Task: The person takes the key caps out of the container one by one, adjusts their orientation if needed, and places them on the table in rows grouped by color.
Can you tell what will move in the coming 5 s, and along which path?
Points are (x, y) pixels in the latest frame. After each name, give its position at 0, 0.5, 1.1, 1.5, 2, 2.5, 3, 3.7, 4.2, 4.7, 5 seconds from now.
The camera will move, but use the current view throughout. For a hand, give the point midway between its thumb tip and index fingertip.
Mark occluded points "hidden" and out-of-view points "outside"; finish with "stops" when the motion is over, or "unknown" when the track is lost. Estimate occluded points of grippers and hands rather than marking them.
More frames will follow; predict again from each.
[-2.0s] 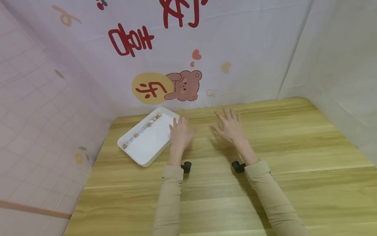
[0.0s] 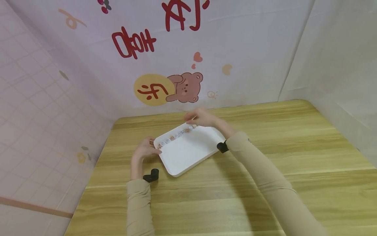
white plastic tray: (191, 145) (200, 149) stops
cream and orange keycap: (172, 138) (180, 140) hidden hidden hidden (182, 140) (193, 129) (227, 116) (237, 125) stops
cream and orange keycap: (187, 130) hidden hidden hidden hidden hidden (198, 134) stops
left hand: (158, 147) (166, 149) (165, 146) stops
right hand: (185, 122) (179, 137) (179, 143) (181, 143) (180, 142) (182, 141) (191, 128) (226, 116) (237, 124) (237, 126) (234, 115)

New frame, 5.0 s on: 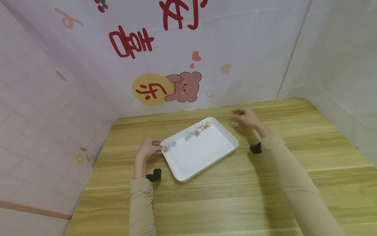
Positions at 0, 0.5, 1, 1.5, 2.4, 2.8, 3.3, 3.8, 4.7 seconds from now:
cream and orange keycap: (166, 149) (166, 149) (166, 149) (165, 150) (168, 152) (173, 146) (185, 129) (218, 114) (241, 124)
right hand: (233, 115) (192, 119) (166, 146) (165, 150) (168, 154) (172, 147) (184, 131) (218, 114) (242, 124)

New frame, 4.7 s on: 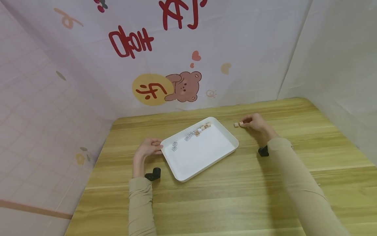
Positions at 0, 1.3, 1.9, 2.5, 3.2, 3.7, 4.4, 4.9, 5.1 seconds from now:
cream and orange keycap: (197, 134) (197, 134) (197, 133) (197, 133) (198, 130) (203, 119) (230, 112) (250, 119) (250, 121)
right hand: (242, 123) (205, 117) (196, 131) (197, 135) (198, 131) (202, 119) (231, 112) (250, 118) (250, 121)

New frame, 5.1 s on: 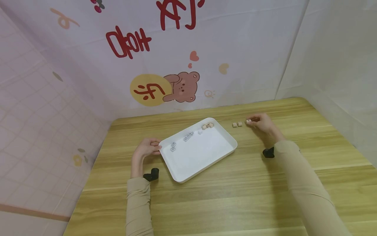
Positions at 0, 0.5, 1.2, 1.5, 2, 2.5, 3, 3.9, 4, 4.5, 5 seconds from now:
cream and orange keycap: (204, 127) (204, 127) (204, 127) (204, 127) (204, 127) (204, 127) (204, 128) (218, 114) (222, 113) (242, 113) (253, 120)
right hand: (249, 121) (247, 122) (243, 114) (226, 108) (203, 127) (205, 129) (203, 129) (218, 115) (222, 114) (242, 113) (253, 121)

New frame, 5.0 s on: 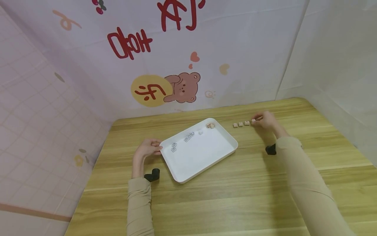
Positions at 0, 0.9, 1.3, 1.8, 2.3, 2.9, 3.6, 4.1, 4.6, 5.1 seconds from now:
cream and orange keycap: (209, 126) (209, 126) (209, 126) (209, 126) (209, 126) (209, 126) (209, 123) (217, 116) (228, 113) (248, 113)
right hand: (254, 121) (253, 121) (242, 111) (214, 117) (207, 123) (210, 128) (209, 123) (216, 116) (228, 113) (248, 114)

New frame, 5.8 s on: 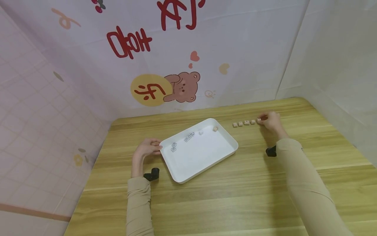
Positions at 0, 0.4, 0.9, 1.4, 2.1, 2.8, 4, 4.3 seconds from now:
cream and orange keycap: (215, 128) (215, 128) (215, 128) (215, 128) (215, 128) (215, 126) (239, 111) (256, 113)
right hand: (260, 119) (259, 120) (245, 108) (214, 117) (213, 129) (215, 131) (241, 109) (258, 112)

